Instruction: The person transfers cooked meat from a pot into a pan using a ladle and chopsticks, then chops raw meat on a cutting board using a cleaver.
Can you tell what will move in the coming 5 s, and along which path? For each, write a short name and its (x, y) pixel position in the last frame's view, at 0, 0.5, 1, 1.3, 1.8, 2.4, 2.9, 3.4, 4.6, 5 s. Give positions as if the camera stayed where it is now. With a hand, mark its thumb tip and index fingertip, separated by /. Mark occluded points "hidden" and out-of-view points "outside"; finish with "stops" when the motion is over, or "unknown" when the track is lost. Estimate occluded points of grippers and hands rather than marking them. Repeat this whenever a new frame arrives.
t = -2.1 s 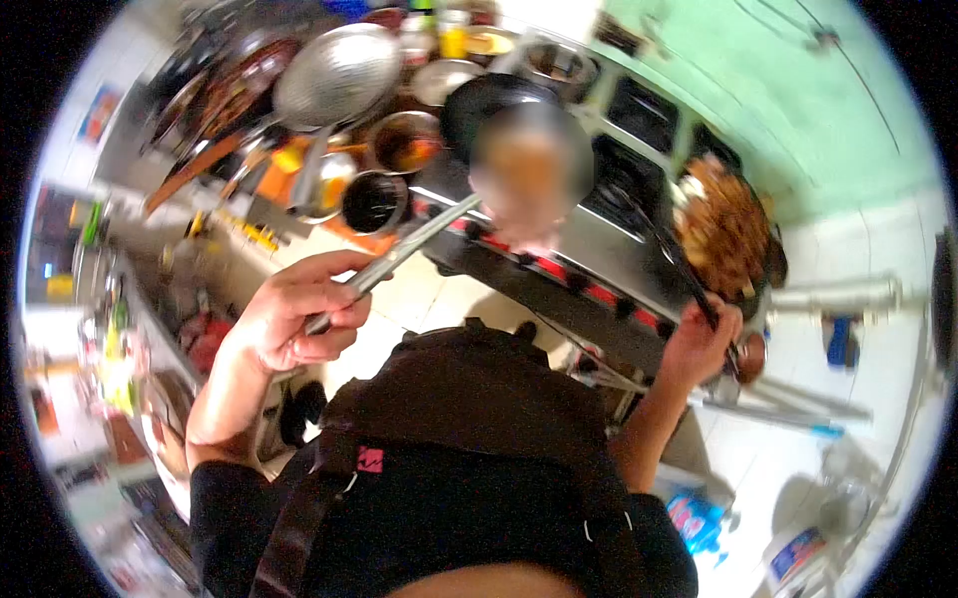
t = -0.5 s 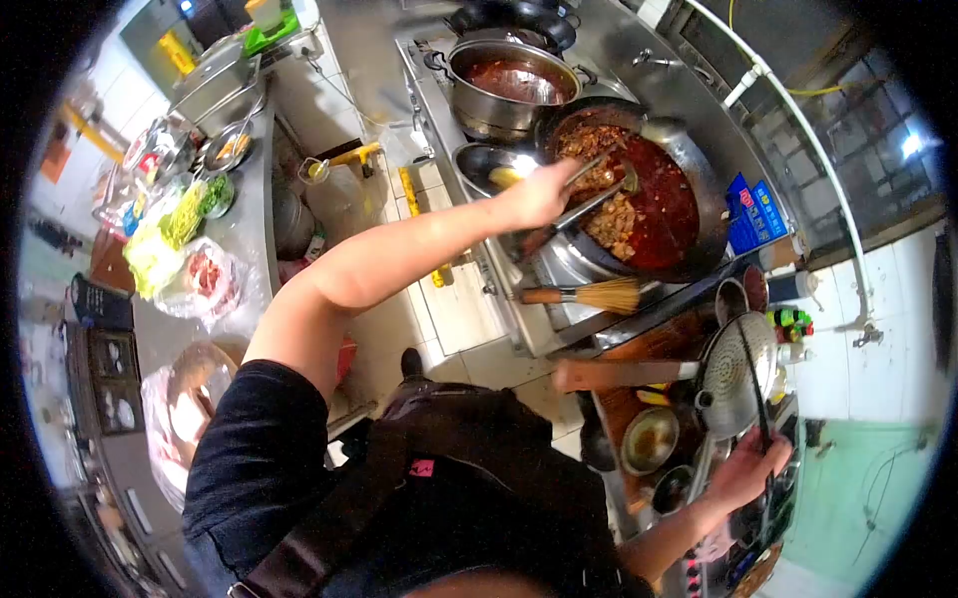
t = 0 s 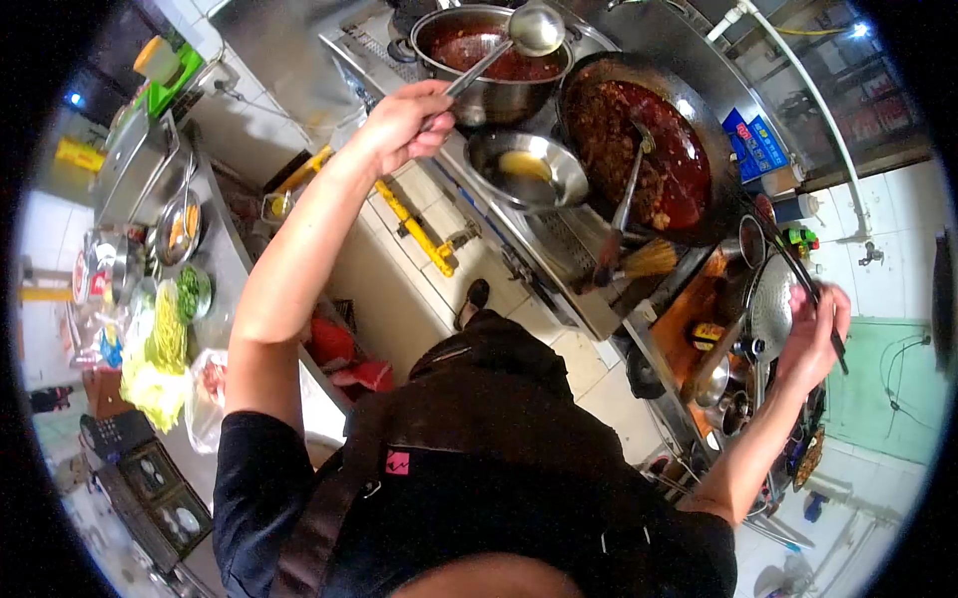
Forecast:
long steel ladle: (486, 63) outside outside outside outside outside (430, 5) (449, 11) outside outside
pair of long black chopsticks: (801, 275) (593, 28) (480, 48) (492, 47) (516, 37) (552, 35) (549, 48) (529, 37) (545, 24) (508, 7)
broad brown piece of cooked meat: hidden hidden hidden hidden hidden hidden hidden (487, 41) outside outside
left hand: (448, 100)/(458, 95) (374, 33)/(383, 28) (357, 15)/(371, 12) (359, 14)/(369, 13) (368, 10)/(375, 12) (379, 13)/(389, 12) (380, 22)/(391, 21) (410, 21)/(419, 22) outside outside
right hand: (828, 295)/(824, 286) (592, 19)/(591, 25) (463, 54)/(467, 56) (477, 46)/(482, 51) (517, 33)/(518, 35) (569, 21)/(564, 32) (543, 32)/(546, 48) (535, 23)/(537, 36) (544, 11)/(543, 20) outside/(511, 5)

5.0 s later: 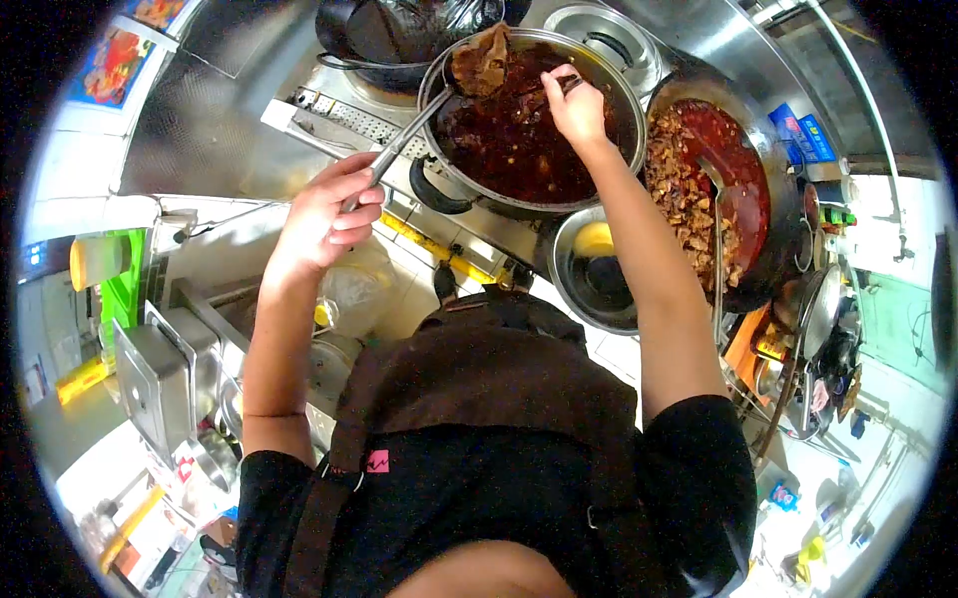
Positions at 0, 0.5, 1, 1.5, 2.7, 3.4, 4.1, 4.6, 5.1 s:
long steel ladle: (427, 115) (427, 118) (421, 126) (427, 123) (443, 127) (433, 127) (449, 135) (445, 135) (437, 143)
pair of long black chopsticks: (554, 88) (551, 89) (565, 97) (570, 90) (634, 90) (606, 89) (633, 92) (610, 98) (603, 103)
broad brown piece of cooked meat: (481, 61) (484, 62) (473, 70) (475, 69) (487, 82) (487, 72) (507, 80) (500, 85) (495, 86)
left hand: (365, 172)/(385, 159) (372, 177)/(390, 163) (374, 176)/(387, 164) (381, 178)/(393, 166) (405, 178)/(416, 168) (388, 198)/(401, 181) (400, 203)/(413, 186) (392, 207)/(408, 189) (386, 213)/(402, 194)
right hand: (545, 75)/(553, 81) (546, 81)/(552, 87) (577, 80)/(575, 87) (597, 69)/(592, 78) (633, 76)/(635, 85) (593, 85)/(605, 95) (629, 76)/(629, 91) (604, 76)/(602, 91) (589, 89)/(597, 95)

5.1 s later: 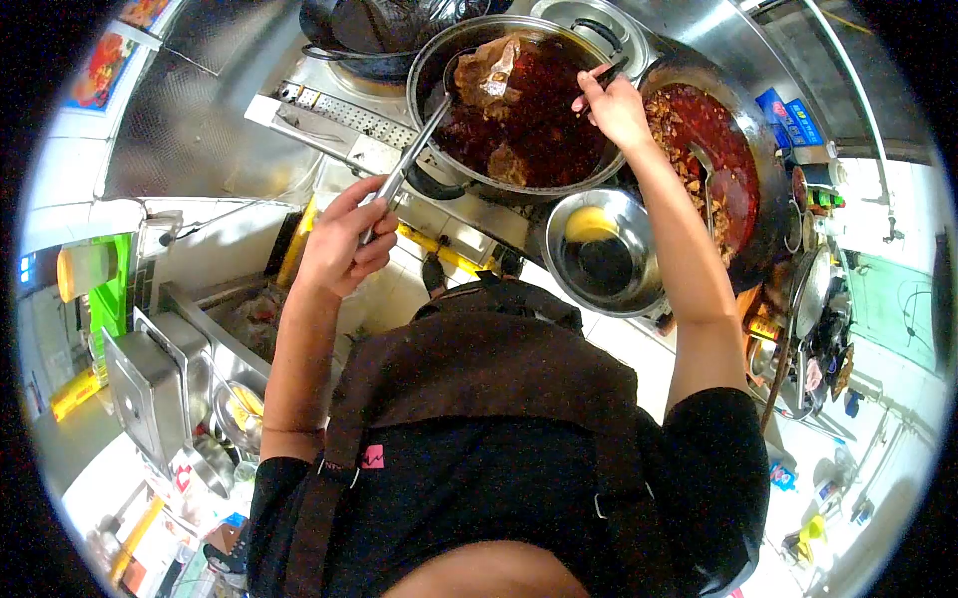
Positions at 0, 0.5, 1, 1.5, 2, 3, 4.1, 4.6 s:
long steel ladle: (430, 129) (424, 133) (437, 128) (436, 126) (433, 128) (430, 126) (409, 117) (408, 116)
pair of long black chopsticks: (594, 88) (579, 128) (576, 131) (577, 137) (571, 137) (529, 120) (549, 109) (558, 100)
broad brown piece of cooked meat: (486, 72) (481, 75) (496, 75) (495, 76) (494, 75) (488, 69) (454, 57) (453, 59)
flat glossy piece of cooked meat: (507, 163) (507, 163) (498, 150) (515, 164) (509, 163) (489, 148) (493, 117) (500, 99)
left hand: (380, 200)/(395, 182) (380, 207)/(393, 186) (385, 204)/(399, 184) (383, 206)/(396, 183) (382, 205)/(393, 184) (380, 202)/(391, 181) (366, 202)/(375, 177) (368, 188)/(377, 168)
right hand: (580, 74)/(587, 80) (582, 115)/(579, 124) (606, 118)/(598, 127) (601, 120)/(595, 128) (593, 123)/(586, 129) (558, 104)/(550, 111) (580, 97)/(570, 101) (595, 95)/(589, 96)

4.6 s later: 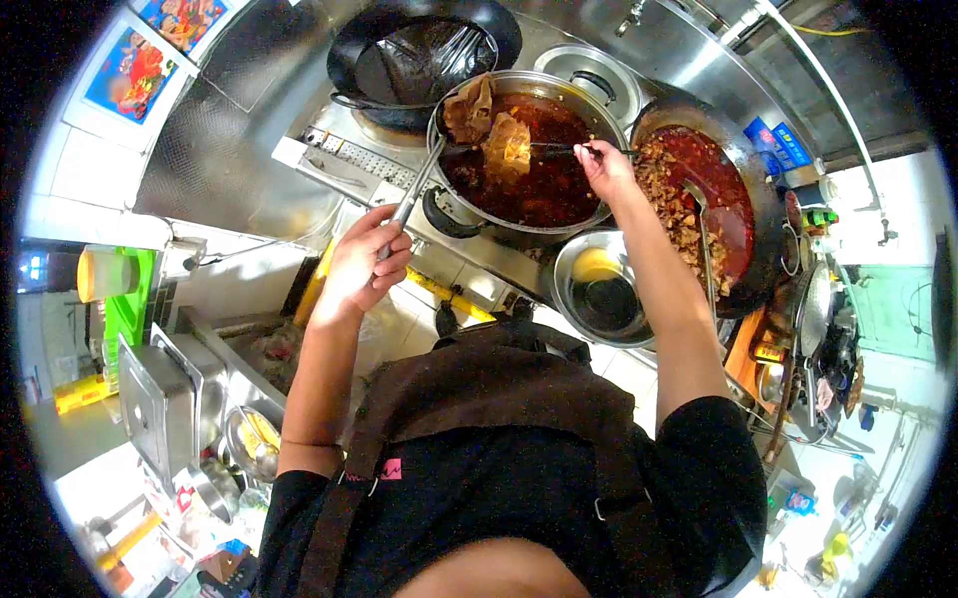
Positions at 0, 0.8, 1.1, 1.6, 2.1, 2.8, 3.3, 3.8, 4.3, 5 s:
long steel ladle: (430, 160) (485, 166) (632, 172) (850, 422) (861, 453) (867, 423) (868, 416) stops
pair of long black chopsticks: (560, 148) (604, 136) (711, 148) (865, 361) (858, 442) (855, 408) (854, 401) (867, 403) (875, 409) (872, 395)
broad brown piece of cooked meat: (469, 111) (525, 123) (674, 140) (857, 364) (861, 423) (858, 403) stops
flat glossy piece of cooked meat: (507, 148) (558, 121) (738, 155) (876, 424) (869, 462) (872, 423) (871, 414) (874, 420) (874, 420) (866, 401)
left hand: (395, 222)/(402, 206) (400, 197)/(420, 187) (525, 190)/(550, 184) (850, 415)/(848, 419) (865, 443)/(863, 443) (866, 419)/(865, 422) (862, 423)/(862, 418) stops
right hand: (592, 141)/(587, 143) (641, 144)/(633, 141) (748, 176)/(742, 170) (868, 388)/(868, 375) (859, 454)/(860, 446) (855, 417)/(856, 413) (858, 407)/(856, 404) (872, 405)/(870, 404) (878, 411)/(876, 408) (876, 396)/(873, 393)

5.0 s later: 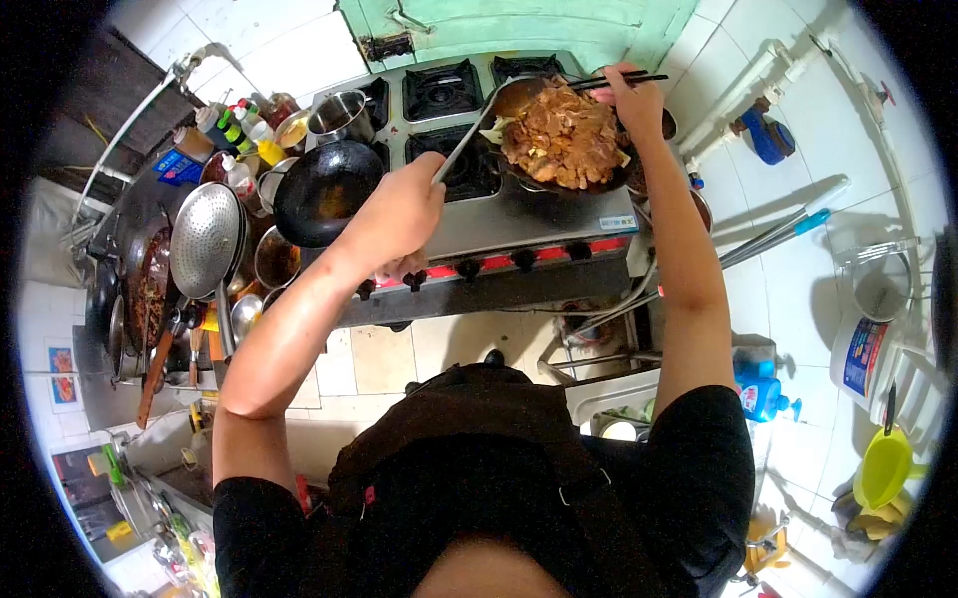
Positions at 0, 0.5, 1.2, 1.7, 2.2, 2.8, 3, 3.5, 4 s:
long steel ladle: (473, 132) (456, 138) (165, 312) (93, 415) (87, 403) (90, 392) (91, 383) (94, 363) (102, 349)
pair of long black chopsticks: (605, 81) (603, 95) (623, 146) (129, 234) (93, 316) (114, 344) stops
flat glossy piece of cooked meat: (569, 114) (582, 136) hidden hidden hidden hidden hidden hidden hidden
left hand: (442, 190)/(441, 169) (426, 201)/(427, 180) (185, 352)/(185, 335) (108, 431)/(107, 428) (97, 420)/(97, 415) (98, 411)/(98, 405) unknown
right hand: (611, 68)/(606, 74) (614, 83)/(614, 87) (685, 212)/(670, 173) (129, 242)/(131, 233) (88, 311)/(90, 308) (113, 349)/(116, 348) (120, 354)/(122, 353) (116, 354)/(116, 353) (114, 344)/(115, 344)

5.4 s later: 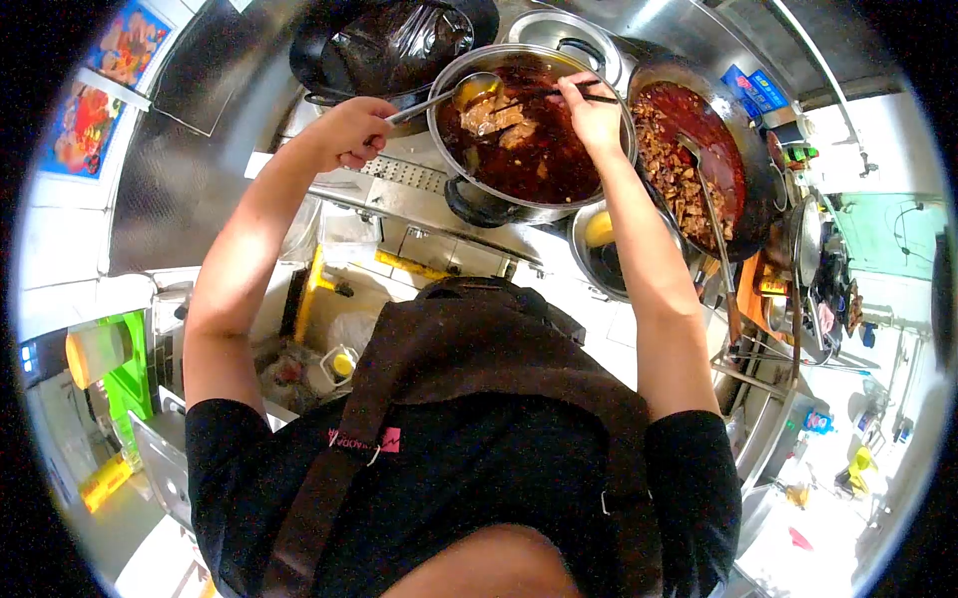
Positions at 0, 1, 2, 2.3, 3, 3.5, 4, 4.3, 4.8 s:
long steel ladle: (433, 102) (456, 111) (534, 160) (545, 174) (558, 157) (562, 149) (853, 229) (888, 301) (881, 341)
pair of long black chopsticks: (551, 96) (562, 98) (656, 131) (662, 135) (777, 167) (808, 378) (813, 441) (802, 462) (814, 452)
ragged chunk of cooked meat: (498, 118) (515, 108) (585, 124) (589, 134) (588, 106) (586, 115) (854, 194) (890, 286) (882, 343)
left hand: (391, 130)/(402, 120) (417, 147)/(423, 134) (468, 195)/(487, 185) (484, 207)/(505, 199) (503, 211)/(522, 201) (495, 175)/(508, 189) (853, 225)/(860, 235) (891, 292)/(893, 295) (882, 336)/(882, 333)
right hand: (562, 82)/(562, 84) (552, 87)/(555, 91) (662, 116)/(657, 116) (663, 122)/(658, 122) (788, 153)/(781, 157) (823, 402)/(821, 398) (814, 464)/(814, 461) (801, 486)/(801, 483) (814, 473)/(814, 471)

